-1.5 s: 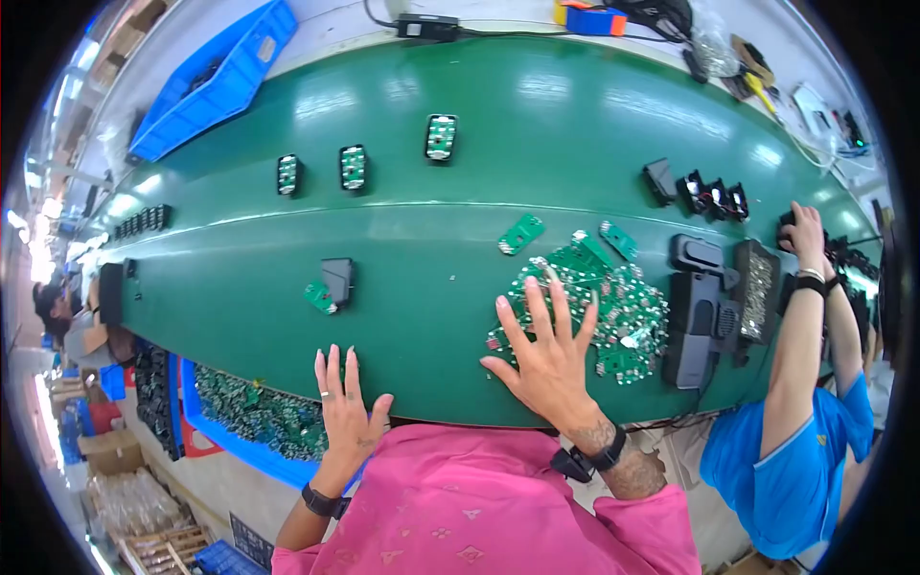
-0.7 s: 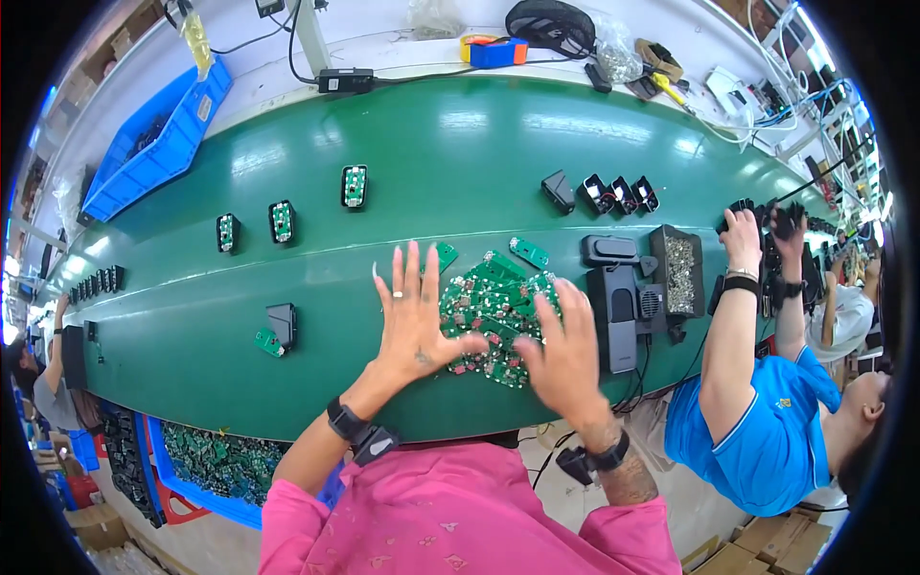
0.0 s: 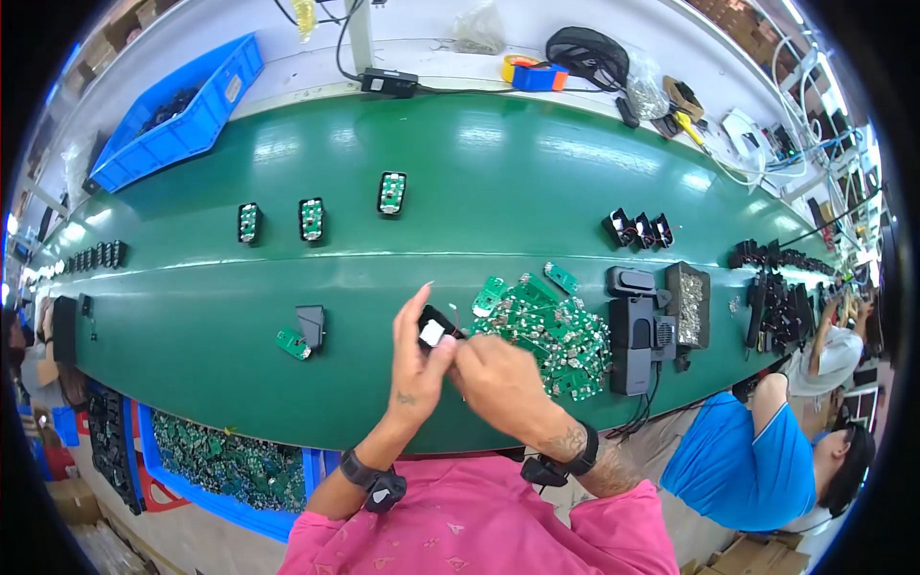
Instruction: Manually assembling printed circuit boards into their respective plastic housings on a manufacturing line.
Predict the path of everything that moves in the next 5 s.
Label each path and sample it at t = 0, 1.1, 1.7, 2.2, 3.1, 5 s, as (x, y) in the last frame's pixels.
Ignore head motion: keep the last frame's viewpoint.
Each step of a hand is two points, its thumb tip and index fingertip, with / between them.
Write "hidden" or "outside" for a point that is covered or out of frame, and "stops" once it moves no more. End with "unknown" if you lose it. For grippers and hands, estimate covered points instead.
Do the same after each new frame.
black plastic housing: (437, 332) (439, 368) (437, 379) (447, 372) stops
left hand: (447, 335)/(421, 284) (457, 387)/(458, 370) (450, 390)/(452, 374) (464, 398)/(445, 342) (451, 383)/(444, 340) (446, 393)/(451, 343)
right hand: (456, 363)/(465, 361) (461, 389)/(452, 389) (471, 374)/(461, 372) (477, 376)/(478, 368) (473, 383)/(475, 380) (460, 371)/(464, 386)

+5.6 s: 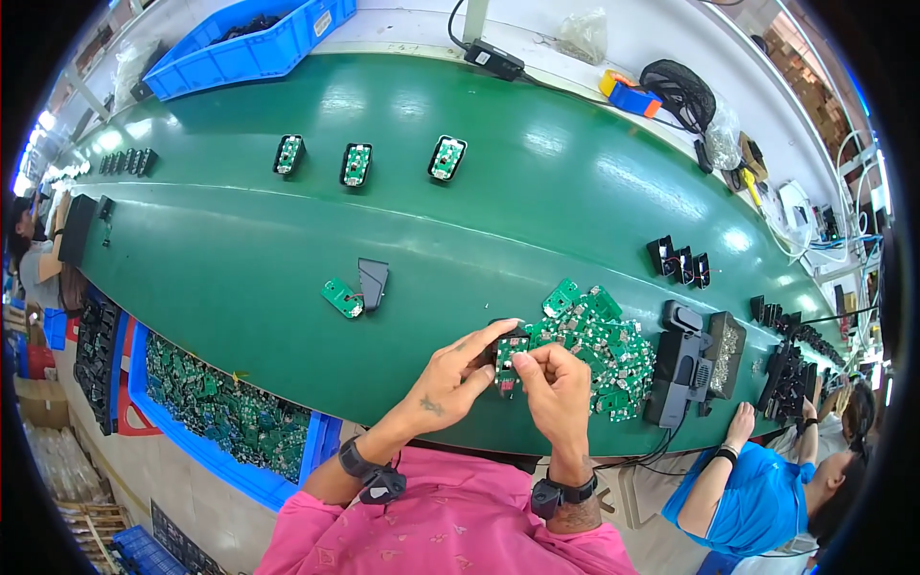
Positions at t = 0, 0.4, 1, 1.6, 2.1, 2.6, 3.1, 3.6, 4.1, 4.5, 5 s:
black plastic housing: (509, 349) (492, 357) (519, 327) (504, 187) (480, 186) stops
black plastic housing: (661, 256) (661, 256) (661, 256) (661, 256) (470, 388) (446, 403) (432, 393) (435, 394) (461, 395) (475, 382) (473, 371)
green circuit board: (510, 362) (492, 360) (516, 333) (504, 187) (480, 185) stops
green circuit board: hidden hidden hidden hidden hidden hidden hidden (539, 387) (484, 394) (506, 394) (499, 388)
left hand: (492, 367)/(510, 323) (487, 347)/(495, 326) (500, 319)/(510, 298) (490, 177)/(473, 149) (472, 405)/(480, 372) (451, 401)/(453, 383) (443, 387)/(443, 382) (450, 376)/(456, 378) (476, 403)/(475, 374) (479, 409)/(475, 351) (479, 396)/(490, 384)
right hand: (517, 356)/(521, 371) (502, 356)/(511, 328) (515, 325)/(519, 296) (661, 261)/(670, 270) (485, 406)/(495, 401) (521, 380)/(547, 356) (532, 369)/(543, 338) (551, 376)/(557, 369) (500, 379)/(504, 375) (530, 374)/(529, 375) (521, 373)/(523, 374)

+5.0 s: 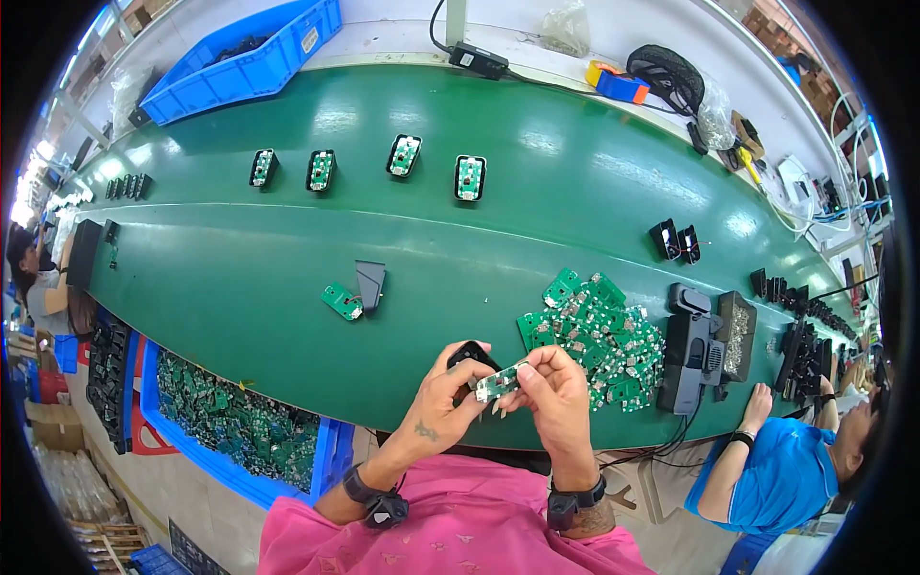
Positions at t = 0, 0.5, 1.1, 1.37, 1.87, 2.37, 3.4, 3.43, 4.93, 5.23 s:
black plastic housing: (471, 364) (474, 368) (491, 361) (485, 358) (494, 365) (486, 364) (474, 379) (474, 380) (497, 391) (502, 379)
left hand: (482, 392)/(492, 379) (487, 396)/(493, 383) (496, 403)/(487, 338) (485, 385)/(480, 344) (492, 389)/(493, 357) (485, 387)/(485, 352) (482, 375)/(477, 348) (483, 379)/(482, 350) (506, 398)/(511, 351) (502, 392)/(505, 354)
right hand: (522, 365)/(525, 366) (519, 370)/(520, 372) (511, 374)/(519, 372) (503, 389)/(502, 374) (502, 391)/(500, 382) (524, 379)/(522, 370) (528, 377)/(514, 379) (529, 375)/(515, 377) (502, 388)/(500, 370) (494, 388)/(492, 376)

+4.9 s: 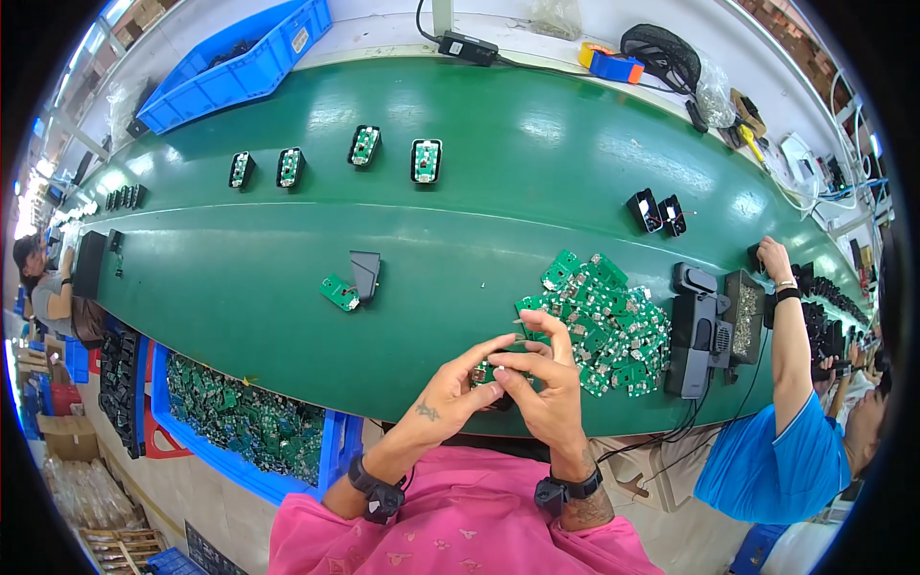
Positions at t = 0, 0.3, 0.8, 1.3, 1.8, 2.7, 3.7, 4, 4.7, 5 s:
black plastic housing: (496, 378) (501, 365) (481, 345) (484, 344) (494, 353) (475, 353) (476, 353) (484, 339) (443, 169) (426, 158)
green circuit board: (487, 372) (485, 372) (483, 359) (490, 363) (489, 364) (476, 372) (477, 356) (483, 344) (444, 170) (427, 158)
black housing with fitted circuit board: (364, 145) (364, 145) (364, 145) (364, 145) (364, 145) (364, 145) (364, 145) (364, 145) (352, 151) (336, 165)
left hand: (505, 385)/(510, 337) (501, 379)/(503, 340) (482, 370)/(479, 326) (478, 372)/(491, 337) (485, 381)/(481, 325) (473, 363)/(490, 318) (474, 344)/(477, 321) (477, 327)/(483, 306) (360, 169)/(349, 125) (350, 183)/(338, 143)
right hand: (501, 375)/(497, 356) (492, 376)/(490, 363) (500, 374)/(500, 370) (498, 379)/(501, 378) (505, 357)/(510, 356) (503, 372)/(513, 385) (494, 352)/(492, 317) (493, 334)/(493, 303) (462, 168)/(468, 153) (493, 170)/(511, 161)

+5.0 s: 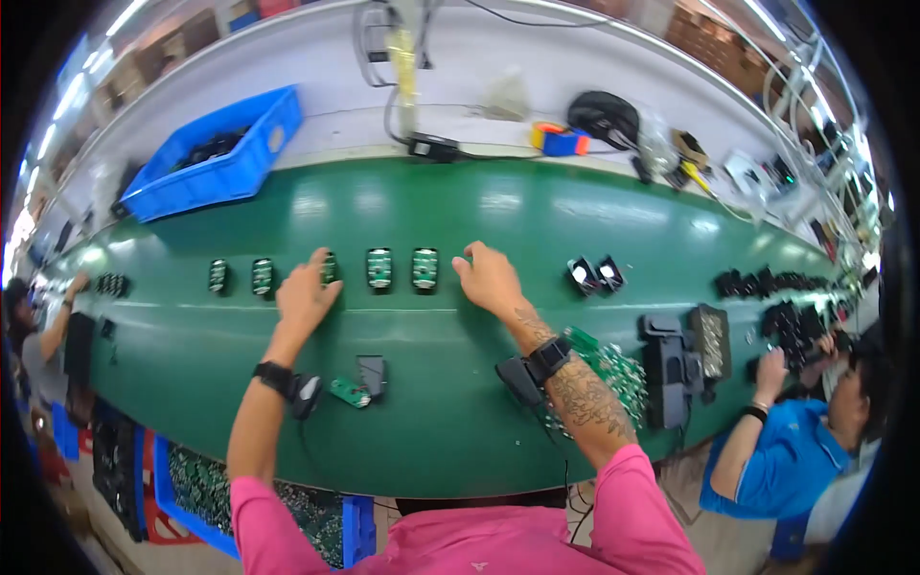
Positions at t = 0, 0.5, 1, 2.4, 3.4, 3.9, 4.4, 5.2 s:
black plastic housing: (581, 275) (555, 296) (478, 405) (475, 406) (486, 410) (487, 415) (469, 418) (476, 418)
green circuit board: hidden hidden hidden (487, 424) (497, 419) (498, 424) (458, 428) (466, 425)
left hand: (340, 284)/(326, 245) (470, 386)/(440, 306) (481, 428)/(481, 423) (492, 437)/(472, 386) (491, 434)/(484, 387) (486, 435)/(495, 390) (469, 436)/(469, 400) (475, 444)/(463, 396)
right hand: (469, 264)/(484, 253) (543, 307)/(565, 293) (534, 415)/(540, 381) (512, 436)/(501, 417) (508, 433)/(512, 430) (510, 435)/(513, 434) (483, 442)/(485, 440) (487, 433)/(485, 446)

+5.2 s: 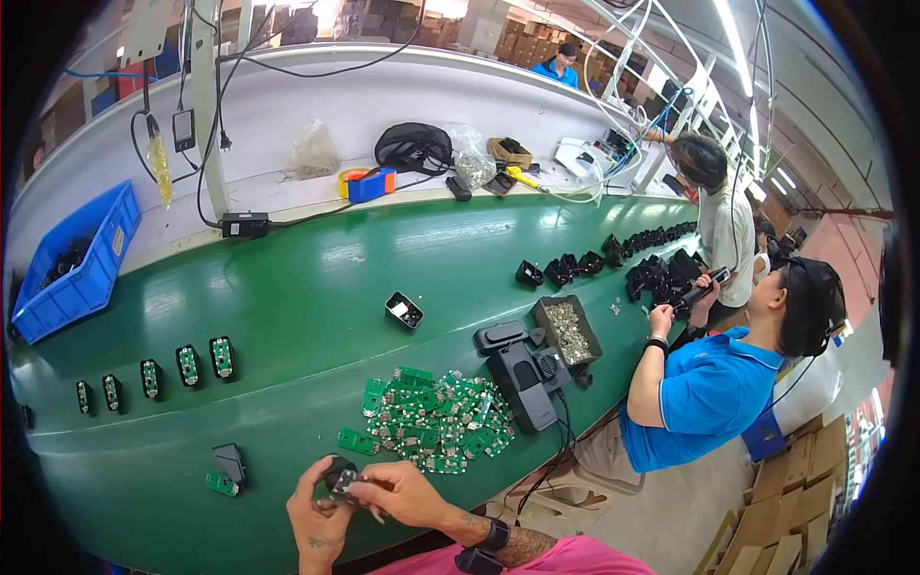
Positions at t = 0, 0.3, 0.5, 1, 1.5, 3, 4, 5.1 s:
black plastic housing: (339, 477) (338, 476) (337, 473) (332, 476) (335, 475) (288, 333) stops
black plastic housing: (404, 310) (404, 310) (404, 310) (404, 310) (404, 310) (389, 314) (360, 449) (384, 456)
green circuit board: (342, 484) (341, 489) (340, 482) (333, 479) (335, 475) (288, 332) stops
left hand: (351, 500)/(321, 460) (339, 486)/(323, 457) (332, 486)/(320, 454) (323, 475)/(314, 457) (325, 473)/(318, 458) (403, 332)/(385, 299) (379, 467)/(383, 455) (380, 471)/(363, 435)
right hand: (351, 488)/(358, 500) (345, 491)/(362, 501) (351, 484)/(359, 494) (347, 481)/(362, 485) (343, 477)/(330, 447) (431, 419)/(428, 395) (388, 481)/(387, 445) (385, 479)/(375, 468)

